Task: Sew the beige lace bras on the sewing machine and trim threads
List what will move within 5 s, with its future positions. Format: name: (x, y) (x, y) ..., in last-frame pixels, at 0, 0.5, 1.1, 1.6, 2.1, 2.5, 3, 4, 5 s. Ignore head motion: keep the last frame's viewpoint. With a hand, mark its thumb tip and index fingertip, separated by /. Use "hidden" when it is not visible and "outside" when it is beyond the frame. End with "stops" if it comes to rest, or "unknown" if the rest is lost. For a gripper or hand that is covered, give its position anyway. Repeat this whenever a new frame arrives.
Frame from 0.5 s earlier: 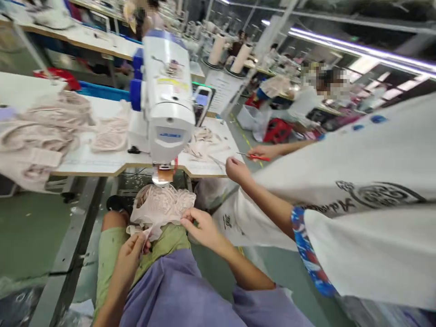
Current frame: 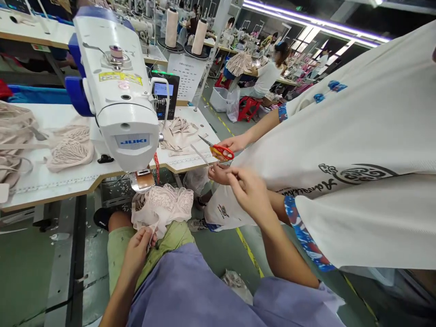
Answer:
red and yellow handled scissors: (218, 151) (209, 163) (203, 172) (199, 191) (191, 221) (142, 253) (135, 245) (144, 241) (134, 249)
beige lace bra: (162, 207) (159, 207) (159, 207) (156, 216) (142, 216) stops
left hand: (154, 227)/(156, 238) (150, 224)/(152, 234) (152, 224)/(153, 235) (146, 228)/(151, 236) (128, 230)/(134, 241) (121, 234)/(130, 241) (126, 239)/(130, 246) (130, 234)/(134, 245) (129, 236)/(132, 248)

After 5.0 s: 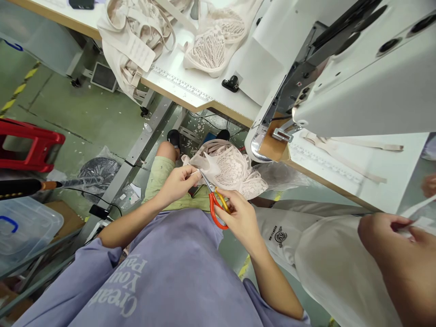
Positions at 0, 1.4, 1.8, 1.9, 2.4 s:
red and yellow handled scissors: (215, 200) hidden (322, 194) (327, 179) (340, 143)
beige lace bra: (227, 170) (254, 172) (260, 172) (263, 173) (265, 174)
left hand: (203, 174)/(196, 183) (220, 165)/(217, 171) (230, 164)/(222, 169) (233, 163)/(224, 169) (234, 165)/(226, 171)

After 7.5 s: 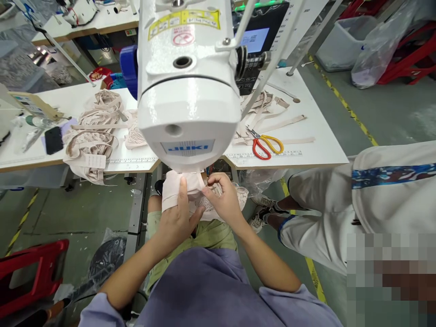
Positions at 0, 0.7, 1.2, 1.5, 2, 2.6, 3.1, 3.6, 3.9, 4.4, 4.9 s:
red and yellow handled scissors: (263, 144) (263, 144) (263, 144) (263, 144) (263, 144) (261, 147) (258, 232) (223, 240) (224, 240) (228, 244) (260, 190)
beige lace bra: (201, 195) (218, 214) (208, 214) (207, 213) (205, 211) (209, 210) (201, 213) (200, 212) (201, 210) (205, 210) (202, 215)
left hand: (201, 207)/(183, 180) (209, 243)/(212, 224) (204, 243)/(205, 244) (201, 241)/(201, 241) (204, 234)/(202, 231) (195, 222)/(193, 219) (190, 224)/(192, 222) (192, 230)/(194, 228) (194, 231)/(194, 228) (195, 232)/(196, 229) (186, 233)/(188, 234)
right hand: (204, 187)/(209, 185) (224, 229)/(226, 238) (218, 243)/(216, 247) (216, 241)/(211, 242) (205, 235)/(206, 239) (264, 148)/(268, 143) (258, 241)/(252, 218) (229, 249)/(220, 234) (231, 248)/(221, 234) (235, 249)/(224, 237) (258, 196)/(259, 184)

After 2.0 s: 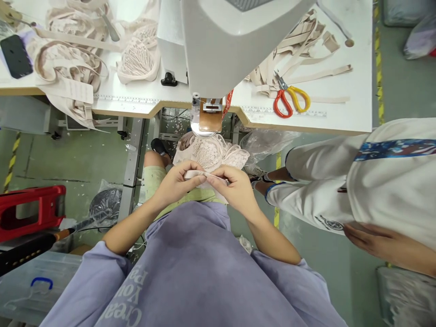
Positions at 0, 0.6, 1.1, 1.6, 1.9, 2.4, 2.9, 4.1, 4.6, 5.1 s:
red and yellow handled scissors: (288, 97) (282, 97) (262, 180) (224, 185) (225, 186) (227, 189) (270, 144) (291, 91) stops
beige lace bra: (210, 156) (214, 156) (205, 158) (205, 156) (206, 155) (209, 156) (206, 160) (203, 158) (212, 170) (244, 170)
left hand: (207, 177)/(203, 176) (197, 166)/(194, 166) (191, 168)/(193, 168) (194, 173)/(195, 172) (195, 174)/(195, 174) (196, 176)/(196, 174) (186, 177)/(189, 177) (187, 180)/(187, 169) unknown
right hand: (207, 179)/(207, 183) (287, 98)/(293, 92) (259, 188)/(259, 166) (228, 194)/(223, 179) (230, 193)/(223, 180) (234, 194)/(225, 183) (267, 149)/(272, 137) (198, 173)/(197, 175) (244, 162)/(230, 160) (369, 158)/(339, 157)

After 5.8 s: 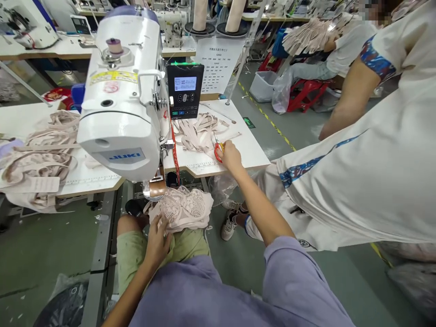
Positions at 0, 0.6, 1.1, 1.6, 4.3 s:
red and yellow handled scissors: (219, 150) (199, 225) (192, 241) (197, 240) (157, 190)
beige lace bra: (181, 209) (169, 212) (173, 215) (174, 213) (126, 258)
beige lace bra: (92, 162) (92, 162) (92, 162) (92, 162) outside
left hand: (167, 232)/(169, 222) (185, 226)/(187, 219) (185, 237)/(188, 235) (189, 236)/(193, 234) (42, 310)/(61, 301)
right hand: (218, 150)/(222, 146) (208, 221)/(195, 225) (204, 251)/(193, 233) (208, 248)/(196, 231) unknown

